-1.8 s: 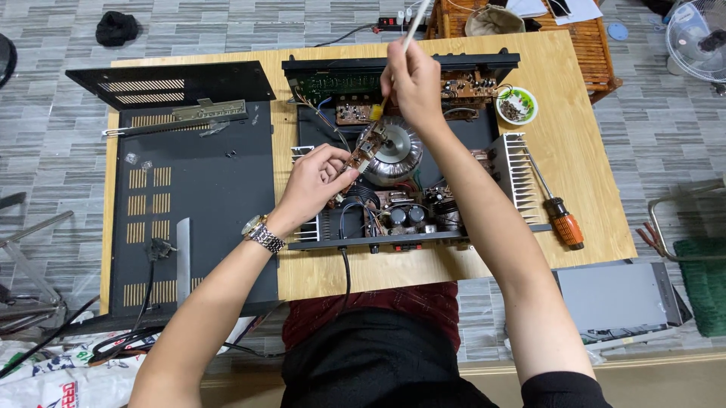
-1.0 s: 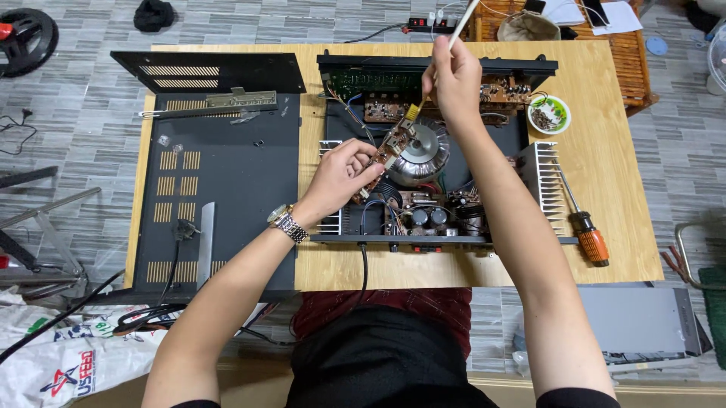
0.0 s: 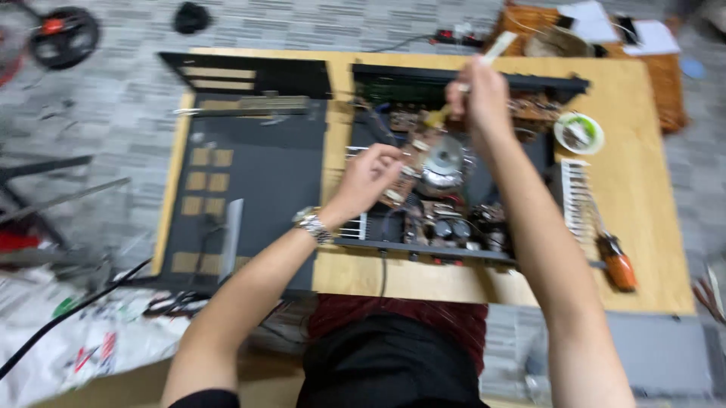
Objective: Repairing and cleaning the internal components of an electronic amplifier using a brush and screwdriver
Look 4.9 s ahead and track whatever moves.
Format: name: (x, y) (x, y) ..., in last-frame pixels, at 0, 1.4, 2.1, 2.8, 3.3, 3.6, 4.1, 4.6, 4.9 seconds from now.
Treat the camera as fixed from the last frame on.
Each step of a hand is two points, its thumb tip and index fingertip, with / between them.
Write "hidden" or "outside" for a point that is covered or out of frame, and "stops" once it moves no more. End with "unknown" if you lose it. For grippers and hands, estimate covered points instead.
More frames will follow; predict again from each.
white and yellow toothbrush: (465, 85) (468, 81) (467, 82) (485, 70) (475, 83) (472, 84) (462, 89) (437, 104) (441, 106)
right hand: (475, 57)/(464, 75) (485, 49)/(463, 74) (483, 53)/(461, 75) (516, 45)/(479, 62) (487, 55)/(460, 72) (473, 58)/(467, 71) (469, 60)/(451, 90) (435, 81)/(437, 112) (434, 86)/(443, 115)

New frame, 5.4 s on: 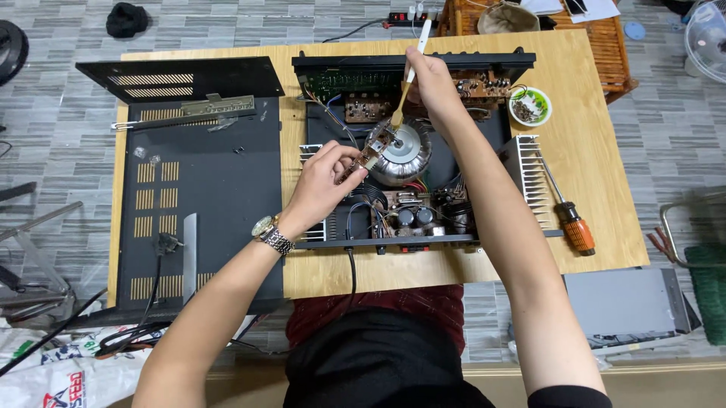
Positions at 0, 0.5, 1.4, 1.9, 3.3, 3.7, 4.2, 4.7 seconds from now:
right hand: (408, 47)/(410, 78) (403, 56)/(409, 84) (406, 52)/(405, 79) (422, 41)/(423, 75) (421, 43)/(424, 74) (407, 50)/(407, 79) (411, 48)/(411, 77) (420, 44)/(415, 76)

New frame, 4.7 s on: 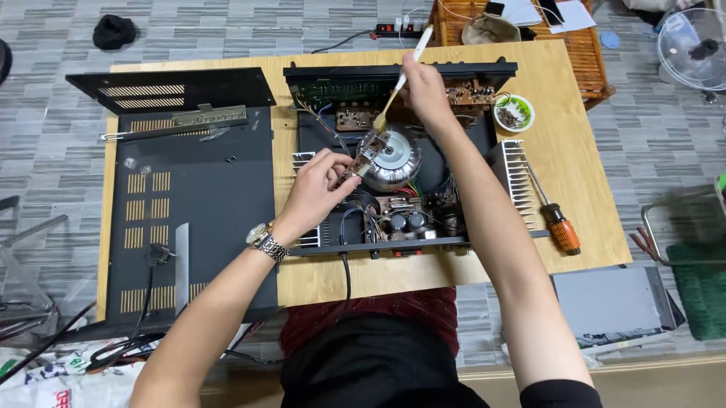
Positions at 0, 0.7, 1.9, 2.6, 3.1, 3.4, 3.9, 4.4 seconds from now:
narrow circuit board with transistors: (363, 160) (360, 162) (358, 161) (360, 161) (375, 165) (390, 175) (429, 216) (421, 235)
white and yellow toothbrush: (402, 79) (386, 82) (409, 75) (409, 67) (469, 148) (462, 183) (476, 220) (480, 216)
left hand: (356, 178)/(355, 164) (356, 179)/(352, 166) (355, 179)/(351, 167) (356, 180)/(352, 168) (363, 185)/(360, 165) (378, 209)/(380, 191) (424, 269)/(412, 240) (433, 266)/(417, 218)
right hand: (405, 55)/(401, 86) (383, 66)/(383, 95) (411, 52)/(412, 87) (423, 36)/(405, 67) (471, 153)/(456, 150) (446, 195)/(456, 202) (442, 228)/(469, 238) (444, 239)/(473, 248)

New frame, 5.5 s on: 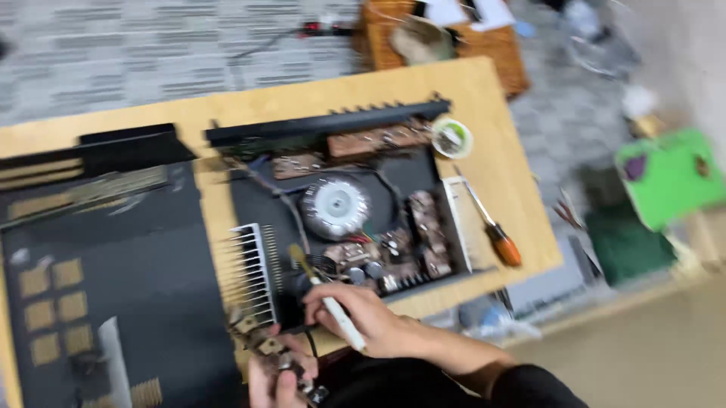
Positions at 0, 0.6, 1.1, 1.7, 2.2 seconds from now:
narrow circuit board with transistors: (276, 356) (270, 349) (230, 367) (288, 374) (280, 362)
white and yellow toothbrush: (324, 295) (349, 346) (357, 369) (359, 383) (357, 391)
left hand: (283, 373)/(275, 332) (280, 367)/(266, 321) (252, 389)/(223, 332) (317, 395)/(275, 349) (306, 372)/(266, 333)
right hand: (320, 315)/(306, 299) (347, 361)/(345, 350) (362, 376)/(354, 399) (361, 394)/(366, 395) (356, 400)/(363, 399)

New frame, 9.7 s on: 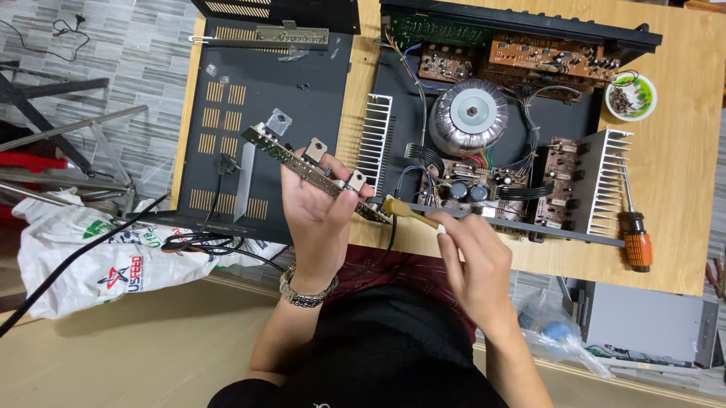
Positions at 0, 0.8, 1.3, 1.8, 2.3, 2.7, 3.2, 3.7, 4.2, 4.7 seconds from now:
narrow circuit board with transistors: (314, 172) (316, 167) (325, 168) (338, 173) (359, 185) (362, 185) (362, 186) (343, 183) (340, 183) (334, 191)
white and yellow toothbrush: (440, 227) (463, 223) (439, 233) (460, 226) (453, 224) (454, 229) (439, 232) (470, 239) (436, 251) (440, 256)
left hand: (357, 191)/(316, 145) (357, 177)/(307, 137) (346, 175)/(319, 135) (361, 182)/(335, 141) (383, 198)/(355, 151) (387, 198)/(365, 153) (391, 204)/(369, 163) (367, 194)/(341, 155) (363, 192)/(341, 164) (334, 201)/(331, 174)
right hand: (441, 232)/(428, 215) (463, 244)/(460, 217) (444, 246)/(436, 221) (459, 244)/(452, 222) (452, 241)/(443, 217) (451, 244)/(443, 223) (448, 247)/(435, 224) (471, 253)/(464, 228) (441, 267)/(434, 241) (444, 267)/(436, 251)

